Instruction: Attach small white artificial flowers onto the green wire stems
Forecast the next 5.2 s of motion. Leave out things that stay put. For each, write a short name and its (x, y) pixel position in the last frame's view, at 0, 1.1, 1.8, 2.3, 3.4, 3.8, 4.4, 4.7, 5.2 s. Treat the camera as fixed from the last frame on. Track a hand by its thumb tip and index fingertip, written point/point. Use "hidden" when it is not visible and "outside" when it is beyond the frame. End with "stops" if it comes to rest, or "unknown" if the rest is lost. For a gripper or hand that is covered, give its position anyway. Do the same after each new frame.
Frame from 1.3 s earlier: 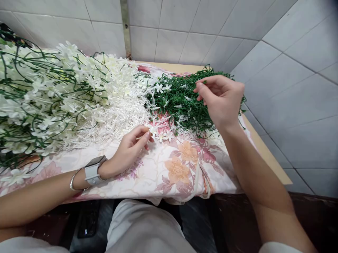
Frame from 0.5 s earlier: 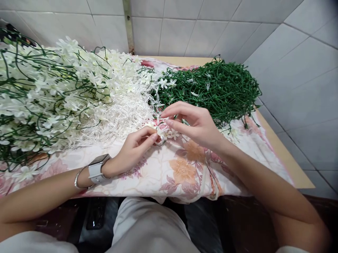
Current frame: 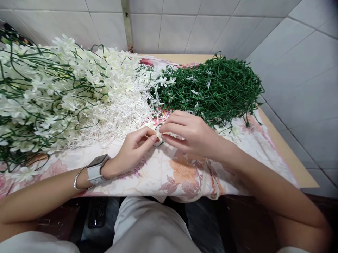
green wire stem: (157, 128) (158, 128) (157, 140) (150, 145) (152, 156) (150, 159) (151, 163) stops
small white flower: (158, 138) (160, 137) (166, 129) (170, 128) (166, 136) (165, 140) (163, 139) (161, 141) (162, 143)
left hand: (158, 137)/(158, 142) (157, 141)/(158, 143) (155, 135)/(158, 127) (155, 133)/(159, 131) (160, 143)/(163, 138) (161, 145)/(161, 148) (160, 145)/(156, 150) stops
right hand: (163, 135)/(163, 135) (167, 136)/(166, 140) (171, 128)/(173, 131) (175, 126)/(179, 131) (172, 136)/(175, 141) (172, 140)/(177, 145) (169, 141)/(174, 146) (165, 141)/(167, 146) (164, 143)/(164, 148)

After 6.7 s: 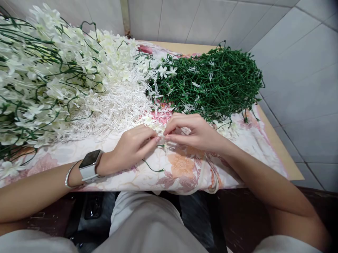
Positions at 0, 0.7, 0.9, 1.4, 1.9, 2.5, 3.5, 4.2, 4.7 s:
white plastic stamen: hidden hidden hidden (174, 113) (162, 131) (162, 132) hidden hidden hidden
left hand: (158, 139)/(156, 142) (154, 133)/(153, 140) (155, 133)/(154, 140) (154, 132)/(153, 139) (156, 134)/(155, 140) (156, 136)/(159, 137) stops
right hand: (167, 136)/(168, 137) (177, 120)/(176, 120) (175, 124)/(178, 123) (180, 115)/(180, 116) (167, 135)/(166, 138) (166, 132)/(165, 136) (166, 134)/(163, 137) (167, 135)/(164, 135) (167, 134)/(166, 137)

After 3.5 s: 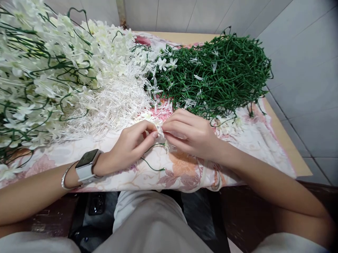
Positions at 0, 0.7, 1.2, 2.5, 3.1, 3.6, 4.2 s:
green wire stem: (143, 159) (143, 159) (143, 159) (143, 159) (150, 163) (158, 140) (158, 133)
small white flower: (160, 133) (161, 133) (160, 133) (167, 125) (169, 120) (171, 128) (164, 132)
left hand: (157, 135)/(156, 135) (157, 136)/(156, 136) (155, 136)/(156, 136) (146, 129)/(154, 139) (160, 156)/(155, 160) (162, 141)/(154, 149) (160, 134)/(158, 147)
right hand: (166, 132)/(163, 135) (167, 133)/(164, 133) (167, 132)/(166, 136) (170, 125)/(173, 127) (172, 121)/(175, 123) (174, 127)/(177, 129) (171, 132)/(170, 136)

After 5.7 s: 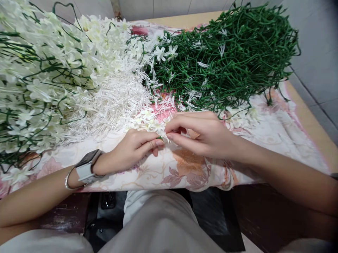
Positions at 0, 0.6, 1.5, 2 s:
small white flower: (164, 135) (164, 140) (161, 143) (164, 133)
right hand: (170, 133)/(170, 140) (168, 137)/(169, 144) (166, 140)/(164, 144) (167, 133)/(167, 135)

